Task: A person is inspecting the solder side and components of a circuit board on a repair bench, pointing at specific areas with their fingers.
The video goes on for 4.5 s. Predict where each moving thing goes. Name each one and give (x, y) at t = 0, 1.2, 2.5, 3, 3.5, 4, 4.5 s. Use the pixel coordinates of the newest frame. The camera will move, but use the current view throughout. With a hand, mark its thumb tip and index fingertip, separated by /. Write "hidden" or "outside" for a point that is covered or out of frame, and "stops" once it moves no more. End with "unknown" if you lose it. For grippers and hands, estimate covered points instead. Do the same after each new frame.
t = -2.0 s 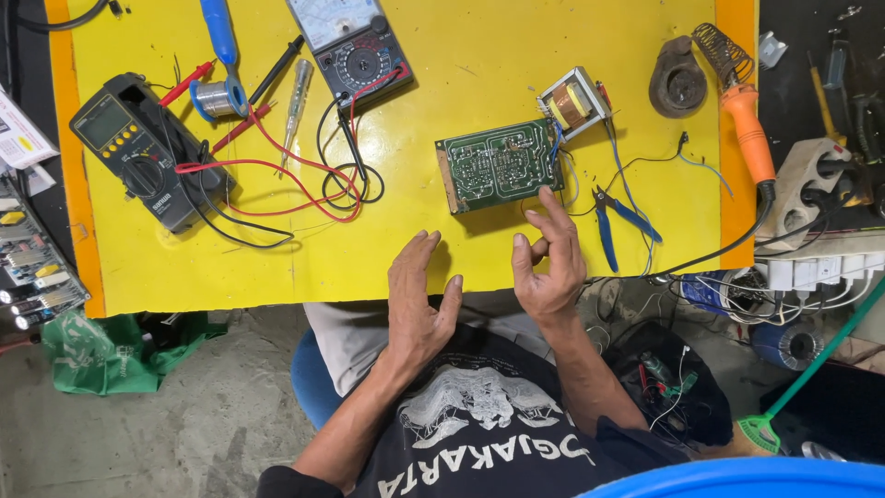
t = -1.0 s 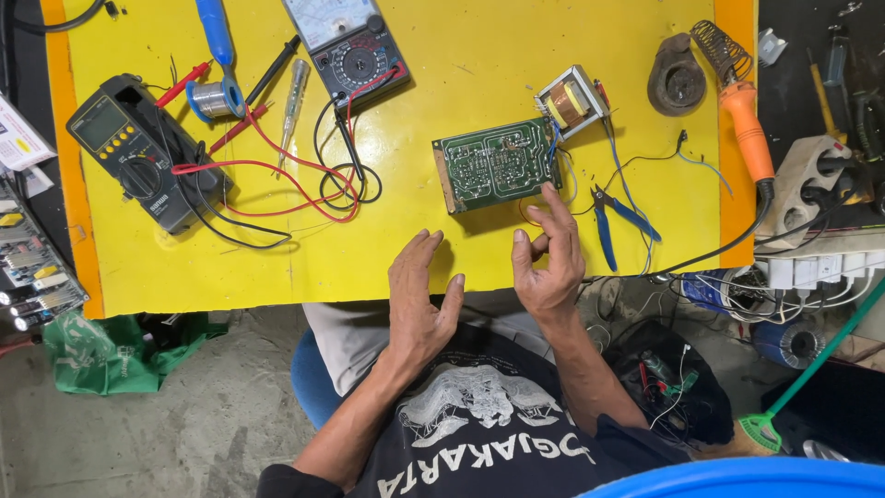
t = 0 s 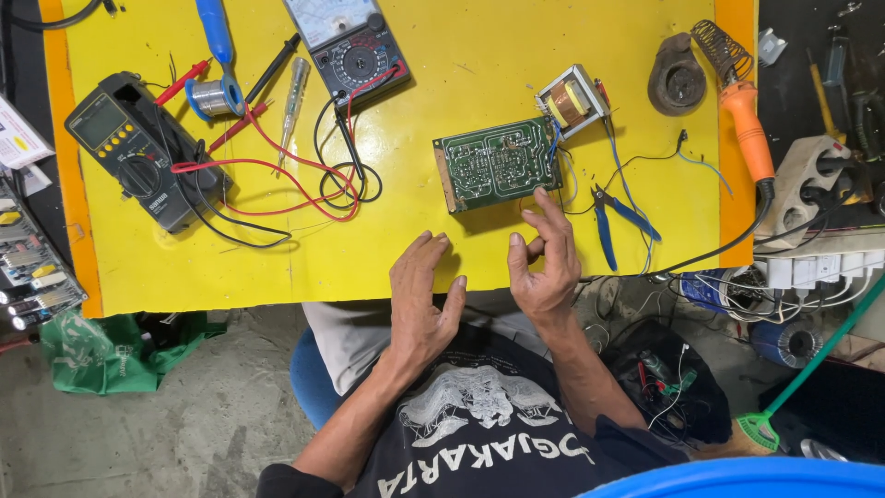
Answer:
right hand: (521, 235)/(526, 218) (458, 254)/(462, 231) (485, 235)/(488, 216) (479, 228)/(491, 202) (473, 225)/(488, 196) stops

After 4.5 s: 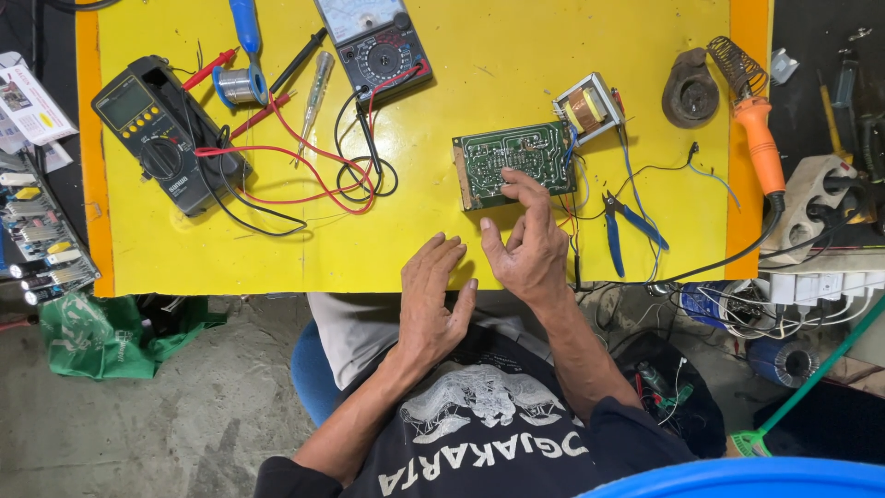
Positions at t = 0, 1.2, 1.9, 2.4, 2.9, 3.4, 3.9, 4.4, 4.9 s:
left hand: (477, 282)/(467, 250) (493, 337)/(495, 325) (488, 316)/(494, 301) (480, 293)/(484, 279) (484, 280)/(488, 266) stops
right hand: (490, 220)/(507, 193) (520, 255)/(534, 232) (503, 248)/(528, 211) (508, 249)/(540, 211) (498, 248)/(525, 210) stops

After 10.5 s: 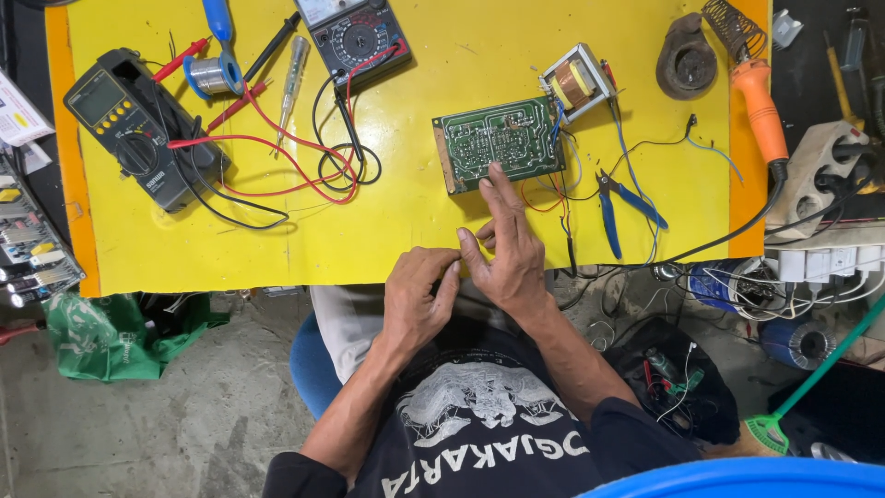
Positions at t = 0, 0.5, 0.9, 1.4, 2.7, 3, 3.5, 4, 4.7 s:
left hand: (459, 264)/(464, 255) (464, 267)/(467, 262) (439, 250)/(440, 229) (434, 225)/(421, 195) (445, 243)/(446, 223) (445, 244)/(445, 222) (444, 226)/(434, 194) (473, 199)/(466, 161) (467, 189)/(456, 146)
right hand: (464, 229)/(483, 185) (463, 229)/(483, 185) (472, 235)/(490, 194) (472, 226)/(489, 185) (493, 225)/(506, 194) (488, 226)/(501, 196) (480, 235)/(495, 202) (481, 225)/(494, 188) (480, 215)/(481, 178)

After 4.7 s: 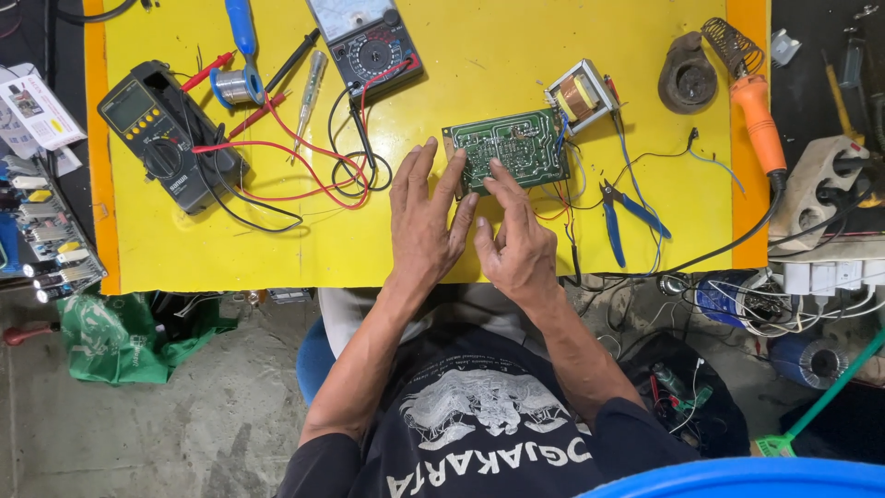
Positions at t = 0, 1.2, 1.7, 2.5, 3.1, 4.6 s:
left hand: (473, 194)/(463, 153) (492, 193)/(486, 152) (507, 196)/(499, 148) (509, 195)/(491, 145) (515, 193)/(502, 151) (513, 199)/(499, 165)
right hand: (485, 220)/(487, 183) (497, 247)/(498, 218) (499, 272)/(498, 249) stops

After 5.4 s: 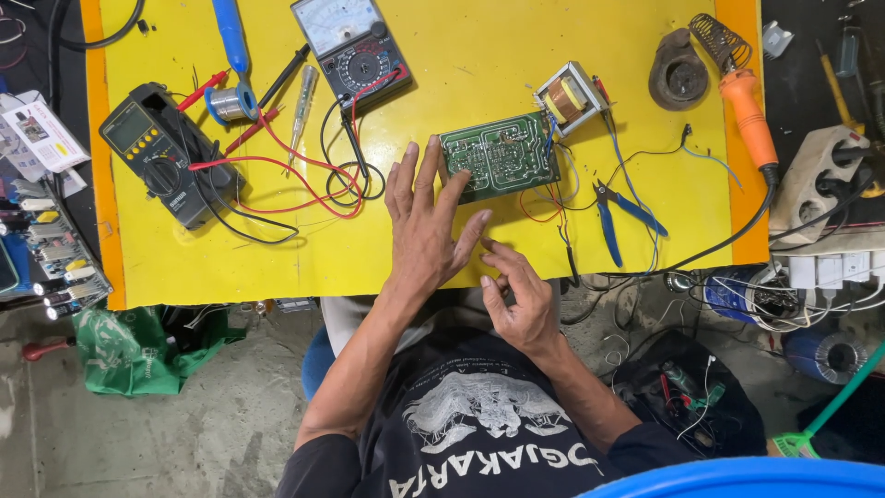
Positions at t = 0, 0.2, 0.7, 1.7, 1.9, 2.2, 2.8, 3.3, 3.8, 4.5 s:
left hand: (492, 210)/(469, 174) (493, 213)/(473, 176) (489, 213)/(471, 167) (441, 225)/(405, 183) (442, 228)/(407, 186) (444, 231)/(413, 191) (445, 235)/(421, 197) (444, 235)/(420, 198) (444, 228)/(423, 197) (458, 222)/(426, 185)
right hand: (488, 277)/(484, 258) (487, 277)/(483, 261) (511, 270)/(508, 249) (526, 228)/(535, 201) (524, 229)/(534, 202) (521, 230)/(530, 203) (521, 230)/(530, 203) (519, 233)/(527, 206) (492, 267)/(486, 260) (854, 198)/(856, 185)

